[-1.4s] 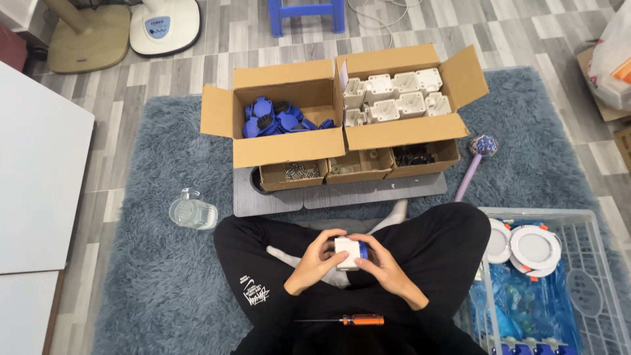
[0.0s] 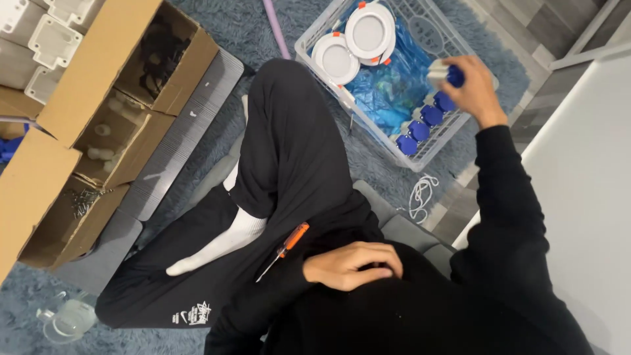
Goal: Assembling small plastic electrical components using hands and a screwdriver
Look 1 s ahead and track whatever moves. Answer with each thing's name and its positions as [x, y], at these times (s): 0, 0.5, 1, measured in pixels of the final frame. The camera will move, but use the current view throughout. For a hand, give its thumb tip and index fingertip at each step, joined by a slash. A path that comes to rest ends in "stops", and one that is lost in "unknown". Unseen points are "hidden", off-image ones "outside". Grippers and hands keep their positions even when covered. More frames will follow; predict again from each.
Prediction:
white electrical socket with blue cap: [446, 75] [446, 65] [434, 60]
left hand: [386, 273]/[394, 274] [372, 259]/[382, 257] [356, 247]/[368, 248]
right hand: [440, 84]/[444, 60] [439, 67]/[442, 50] [428, 64]/[427, 46]

